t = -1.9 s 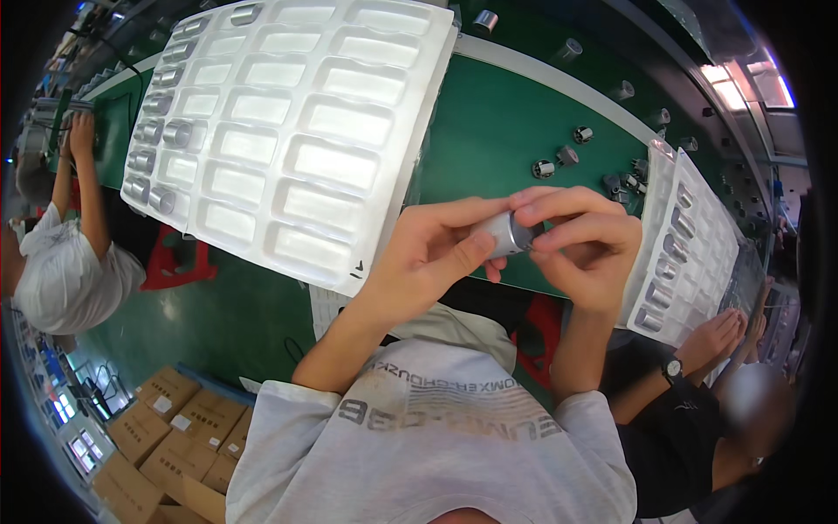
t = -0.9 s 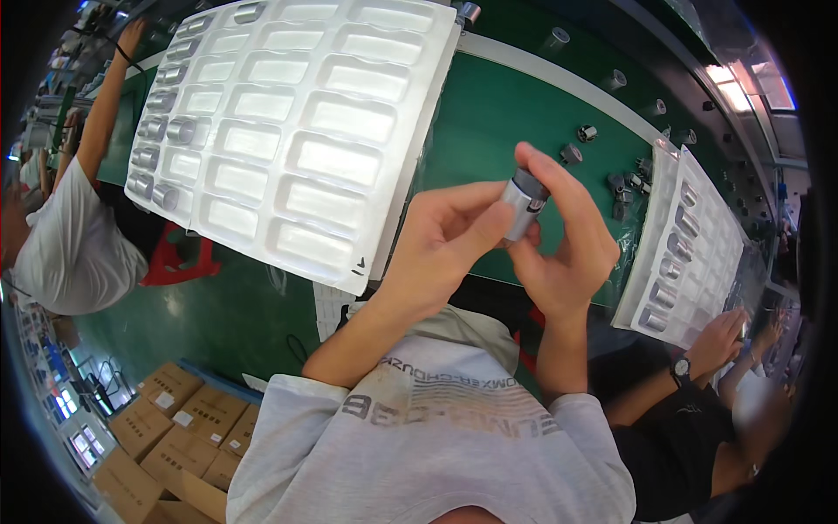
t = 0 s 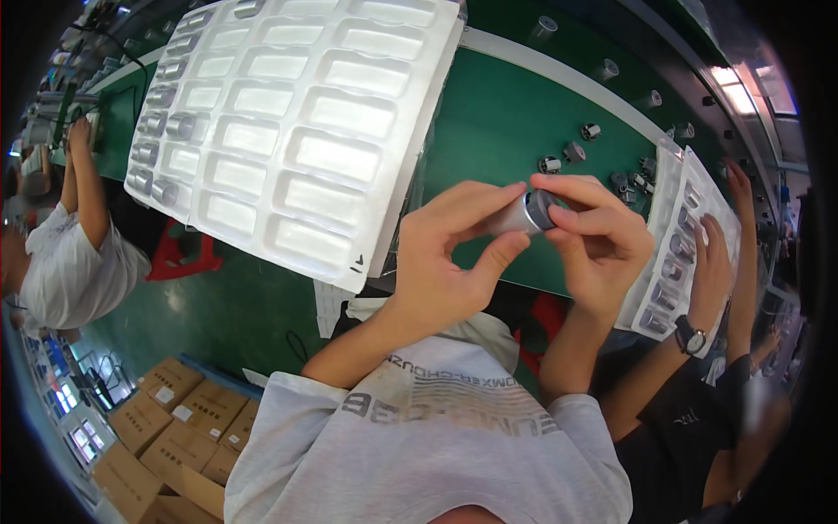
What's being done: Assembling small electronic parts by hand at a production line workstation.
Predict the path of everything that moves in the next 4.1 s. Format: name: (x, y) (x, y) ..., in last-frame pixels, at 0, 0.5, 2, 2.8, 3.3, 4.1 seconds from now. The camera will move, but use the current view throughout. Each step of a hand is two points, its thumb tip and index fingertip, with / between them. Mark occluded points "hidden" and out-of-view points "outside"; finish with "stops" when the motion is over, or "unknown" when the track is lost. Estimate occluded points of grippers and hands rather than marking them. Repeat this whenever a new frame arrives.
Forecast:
silver metal sleeve: (516, 215) (522, 210) (593, 4) hidden hidden hidden
dark grey plastic insert: (547, 210) (541, 191) hidden hidden hidden hidden
silver metal sleeve: (165, 190) (165, 190) (165, 190) (154, 199) (476, 206) (497, 212)
dark grey plastic insert: (549, 164) (549, 164) (549, 164) (549, 164) (590, 168) (570, 211)
left hand: (519, 232)/(517, 181) (520, 219)/(525, 185) (193, 208)/(183, 195) (162, 199)/(143, 191) (440, 193)/(479, 180) (497, 227)/(507, 197)
right hand: (543, 226)/(553, 213) (516, 212)/(542, 173) (575, 1)/outside (593, 156)/(602, 131) (597, 178)/(595, 152) (558, 227)/(571, 195)

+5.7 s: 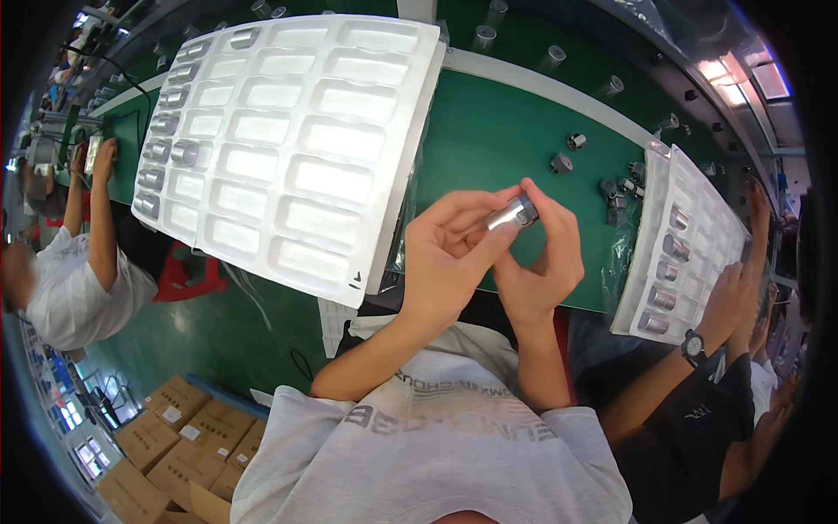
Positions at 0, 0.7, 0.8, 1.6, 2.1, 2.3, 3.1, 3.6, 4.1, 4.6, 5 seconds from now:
silver metal sleeve: (509, 216) (533, 169) (557, 134) hidden hidden hidden hidden hidden hidden hidden hidden
silver metal sleeve: (186, 153) (186, 153) (186, 153) (179, 146) (415, 200) (436, 216) (486, 229) (494, 232) (490, 227) (451, 230) (453, 211)
dark grey plastic insert: (560, 164) hidden hidden (554, 160) (562, 172) (544, 193) (519, 228) (525, 228) (517, 219) hidden hidden
left hand: (507, 232)/(504, 203) (508, 226)/(467, 158) (509, 241)/(465, 161) (184, 150)/(176, 132) (419, 221)/(422, 168) (454, 230)/(438, 176) (494, 251)/(485, 198) (498, 256)/(492, 206) (497, 251)/(487, 214) (457, 242)/(441, 222) (449, 220)/(442, 202)
right hand: (496, 223)/(536, 185) (530, 174)/(548, 122) (548, 139)/(567, 89) (564, 142)/(575, 112) (567, 178)/(570, 160) (553, 206)/(557, 169) (511, 246)/(523, 204) (523, 244)/(528, 206) (519, 235)/(519, 198) (469, 235)/(480, 210) (475, 243)/(481, 207)

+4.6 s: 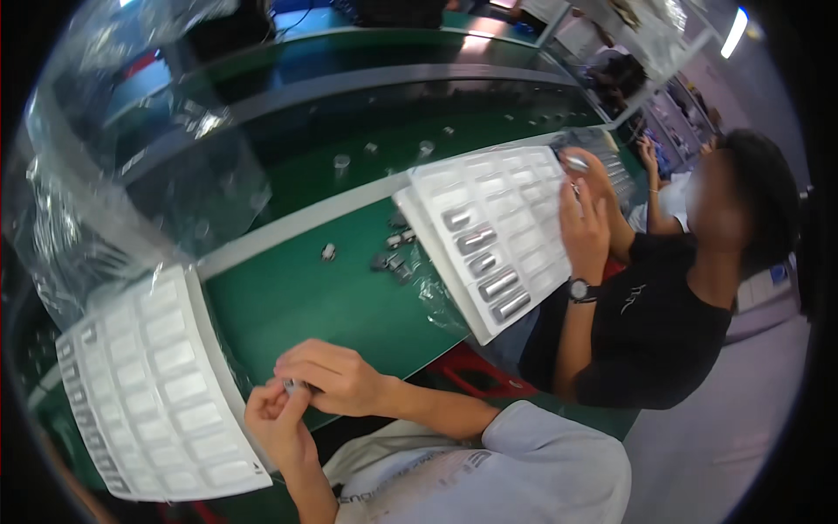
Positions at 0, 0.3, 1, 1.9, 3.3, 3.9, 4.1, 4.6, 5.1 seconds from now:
silver metal sleeve: (292, 386) (282, 375) (312, 141) hidden hidden hidden hidden hidden hidden
silver metal sleeve: (106, 451) (106, 451) (106, 451) (106, 441) (278, 376) (288, 383) (287, 377) (292, 384) (263, 360)
dark grey plastic insert: hidden hidden hidden hidden (299, 342) (291, 371) (283, 365) hidden hidden
left hand: (302, 392)/(281, 386) (285, 382)/(273, 372) (167, 469)/(149, 460) (104, 456)/(96, 446) (290, 396)/(258, 362) (290, 400)/(277, 362) (286, 391)/(276, 355) (284, 388)/(276, 362) (273, 411)/(230, 375)
right hand: (303, 383)/(287, 368) (303, 390)/(283, 368) (307, 146)/(306, 127) (272, 122)/(268, 115) (316, 348)/(288, 317) (303, 380)/(282, 371) (302, 385)/(276, 363) (292, 378)/(276, 363) (275, 343)/(251, 322)

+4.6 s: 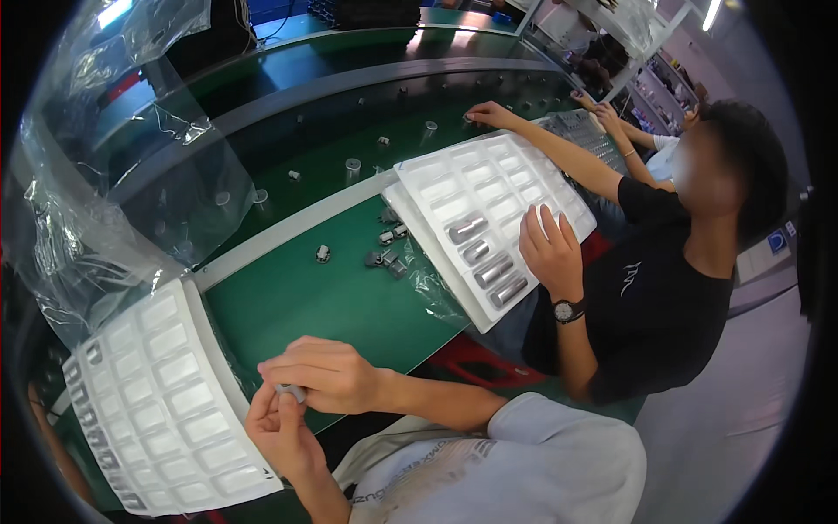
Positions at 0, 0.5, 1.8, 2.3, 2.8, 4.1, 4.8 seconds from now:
silver metal sleeve: (291, 392) (247, 371) hidden hidden hidden hidden hidden
silver metal sleeve: (136, 503) (136, 503) (136, 503) (136, 503) (139, 499) (272, 419) (289, 385)
left hand: (283, 396)/(274, 372) (274, 419)/(230, 388) (183, 516)/(172, 509) (156, 498)/(147, 494) (135, 485)/(127, 491) (281, 415)/(278, 398) (314, 387)/(276, 379)
right hand: (291, 385)/(272, 372) (270, 351)/(244, 334) (263, 166)/(259, 162) (308, 113)/(308, 102) (294, 286)/(273, 283) (298, 352)/(282, 332) (321, 350)/(303, 324)

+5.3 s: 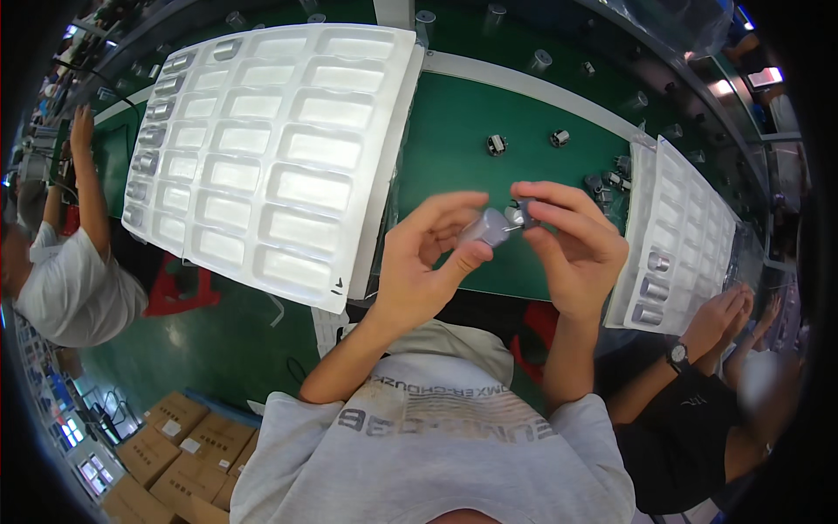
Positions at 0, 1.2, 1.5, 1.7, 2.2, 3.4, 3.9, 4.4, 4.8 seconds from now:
silver metal sleeve: (486, 231) (491, 222) (532, 97) (580, 58) hidden hidden hidden hidden hidden
dark grey plastic insert: (521, 214) (503, 213) hidden hidden hidden hidden hidden hidden hidden
left hand: (486, 240)/(482, 201) (492, 222)/(484, 212) (473, 282)/(467, 222) (330, 318)/(328, 283) (210, 270)/(216, 260) (181, 273)/(189, 269) (182, 257)/(193, 254) (189, 246)/(195, 248) (161, 220)/(151, 214)
right hand: (525, 231)/(533, 201) (479, 232)/(496, 198) (535, 104)/(546, 79) (576, 50)/(582, 38) (580, 35)/(587, 24) (584, 18)/(582, 15) (631, 37)/(628, 39) (640, 43)/(637, 38) (600, 151)/(595, 133)

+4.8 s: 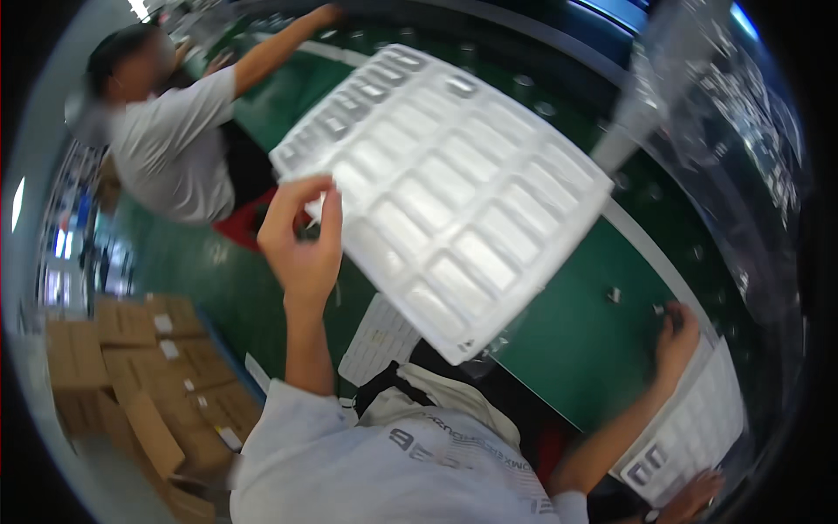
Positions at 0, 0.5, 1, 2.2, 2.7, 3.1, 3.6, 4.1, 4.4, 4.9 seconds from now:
silver metal sleeve: (284, 157) (269, 164) (525, 302) (574, 333) (578, 344) (575, 342) (586, 345) (595, 307) (686, 260) hidden
dark grey plastic insert: hidden hidden (608, 314) (621, 345) (596, 350) (594, 343) hidden hidden hidden hidden
left hand: (330, 196)/(323, 184) (278, 167)/(273, 147) (545, 318)/(552, 274) (568, 347)/(581, 320) (570, 354)/(587, 335) (576, 356)/(586, 331) (583, 356)/(577, 330) (593, 324)/(578, 281) (545, 386)/(560, 304) (288, 135)/(277, 135)
right hand: (671, 319)/(675, 303) (680, 321)/(692, 303) (608, 327)/(612, 297) (616, 353)/(633, 323) (585, 360)/(607, 331) (585, 358)/(606, 327) (581, 342)/(599, 327) (591, 322)/(614, 288) (680, 269)/(696, 239) (677, 178)/(687, 174)

